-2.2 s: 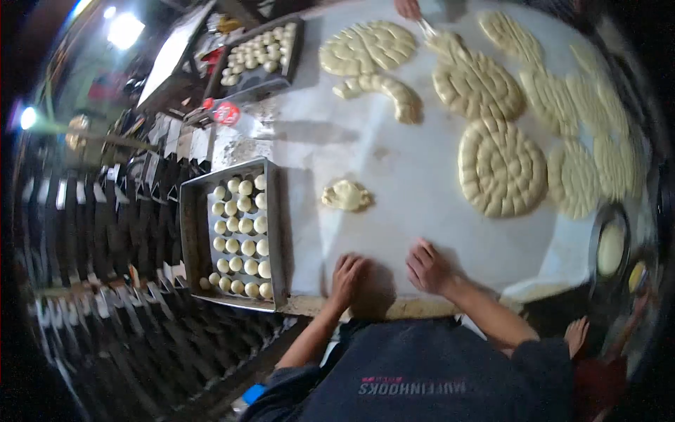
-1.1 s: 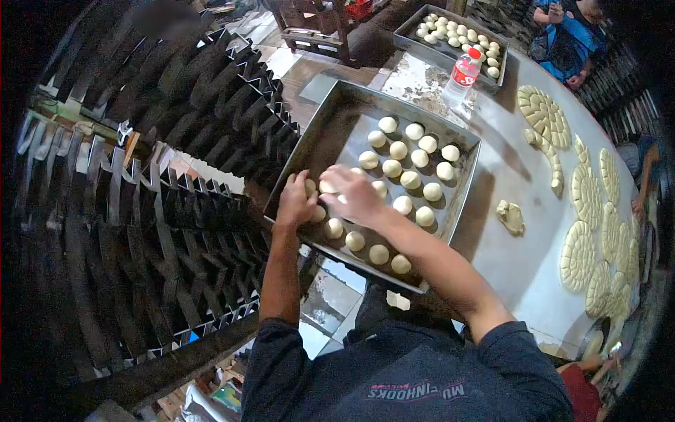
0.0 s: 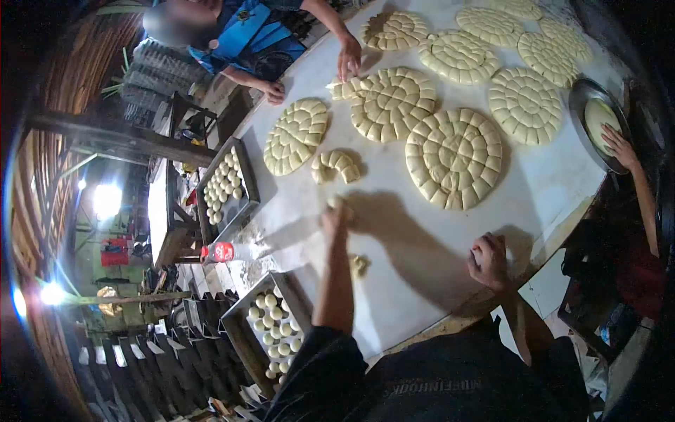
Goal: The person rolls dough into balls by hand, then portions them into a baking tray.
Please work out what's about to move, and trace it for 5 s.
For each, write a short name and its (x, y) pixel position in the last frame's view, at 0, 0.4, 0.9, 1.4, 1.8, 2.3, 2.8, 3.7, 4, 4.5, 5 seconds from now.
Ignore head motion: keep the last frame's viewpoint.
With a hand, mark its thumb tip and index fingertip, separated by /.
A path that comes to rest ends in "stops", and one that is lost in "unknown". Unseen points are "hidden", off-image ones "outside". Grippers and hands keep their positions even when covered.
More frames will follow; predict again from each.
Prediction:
segmented dough strip: (337, 160) (337, 160) (337, 160) (337, 160) (337, 160) (337, 160) (337, 160) (337, 161) (346, 164) (407, 268) (407, 268)
dough ball: (335, 203) (391, 307) hidden hidden hidden hidden (261, 360) hidden hidden (262, 361) (262, 361)
dough ball: hidden hidden (448, 281) hidden hidden hidden (261, 357) hidden hidden (266, 354) (266, 354)
dough ball: hidden hidden hidden hidden hidden hidden hidden hidden hidden (376, 325) (352, 361)
left hand: (343, 198)/(341, 200) (381, 313)/(382, 309) (366, 343)/(362, 339) (401, 321)/(397, 316) (375, 307)/(372, 304) (374, 320)/(367, 307) (260, 363)/(248, 359) (324, 170)/(308, 157) (336, 175)/(338, 167) (382, 328)/(376, 315) (353, 360)/(343, 358)
right hand: (471, 251)/(477, 249) (399, 305)/(401, 294) (433, 301)/(439, 290) (424, 298)/(424, 292) (411, 280)/(410, 273) (391, 274)/(392, 270) (253, 369)/(245, 363) (461, 259)/(465, 258) (453, 250)/(456, 248) (444, 287)/(445, 287) (387, 347)/(393, 333)

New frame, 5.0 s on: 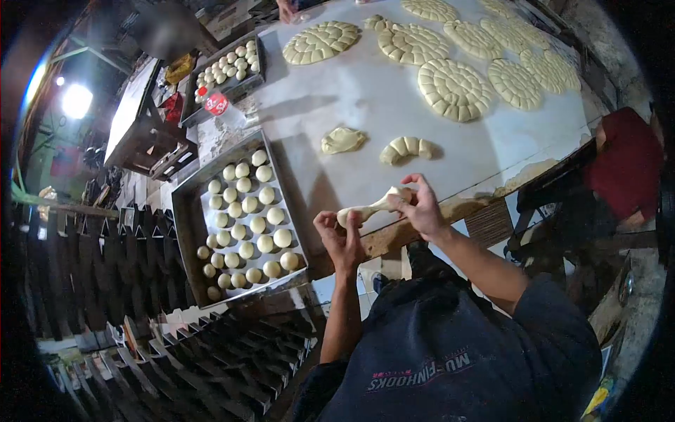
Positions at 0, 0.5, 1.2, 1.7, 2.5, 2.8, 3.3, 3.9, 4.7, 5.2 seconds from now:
irregular dough lump: (343, 140) (343, 140) (343, 140) (343, 140) (324, 155) (325, 148) (325, 137) stops
dough ball: (399, 197) (435, 179) (472, 161) (436, 153) (345, 142) (426, 116) hidden hidden hidden hidden
left hand: (348, 214)/(335, 213) (376, 163)/(364, 162) (370, 203)/(365, 195) (368, 205)/(369, 192) (332, 144)/(336, 141) (391, 128)/(390, 136) (421, 166)/(420, 175) (380, 239)/(377, 239) (396, 184)/(391, 179) (378, 190)/(374, 182)
right hand: (396, 193)/(399, 185) (453, 150)/(457, 146) (467, 153)/(467, 148) (434, 130)/(435, 129) (338, 137)/(343, 132) (422, 115)/(424, 109) (418, 172)/(423, 162) (385, 220)/(392, 220) (447, 166)/(447, 161) (457, 160)/(458, 156)

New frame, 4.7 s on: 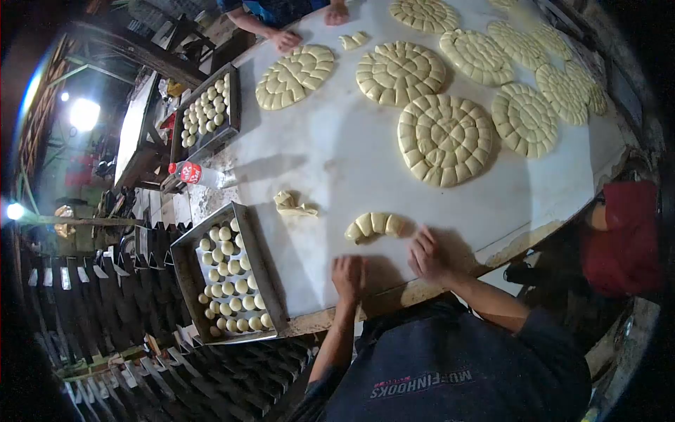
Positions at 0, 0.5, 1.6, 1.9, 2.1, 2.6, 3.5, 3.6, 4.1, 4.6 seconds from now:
dough ball: hidden hidden hidden hidden hidden hidden (452, 249) (459, 245) (462, 227) hidden
left hand: (358, 267)/(354, 261) (341, 270)/(336, 263) (192, 290)/(181, 282) (226, 293)/(215, 277) (328, 259)/(318, 230) (364, 263)/(355, 249) (318, 291)/(315, 289) (327, 276)/(319, 270) (330, 269)/(328, 261) (315, 257)/(311, 255)
right hand: (415, 249)/(417, 243) (429, 241)/(431, 236) (195, 287)/(189, 282) (248, 288)/(246, 286) (342, 281)/(340, 275) (385, 262)/(373, 240) (443, 257)/(445, 254) (446, 247)/(453, 244) (455, 224)/(457, 222) (458, 201)/(460, 198)

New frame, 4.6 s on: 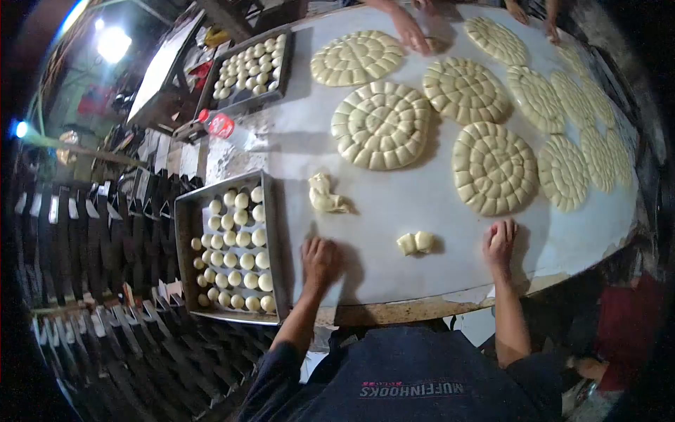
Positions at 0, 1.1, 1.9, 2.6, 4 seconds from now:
small dough piece: (407, 244) (407, 244) (438, 246) hidden hidden
small dough piece: (424, 242) (424, 242) (446, 251) (418, 233) (439, 246)
left hand: (340, 251)/(337, 248) (188, 256)/(174, 248) (452, 250)/(444, 240) (364, 238)/(350, 229) (242, 277)/(241, 262)
right hand: (492, 232)/(494, 230) (208, 244)/(206, 237) (457, 267)/(459, 252) (422, 237)/(429, 230) (423, 236)/(425, 236)

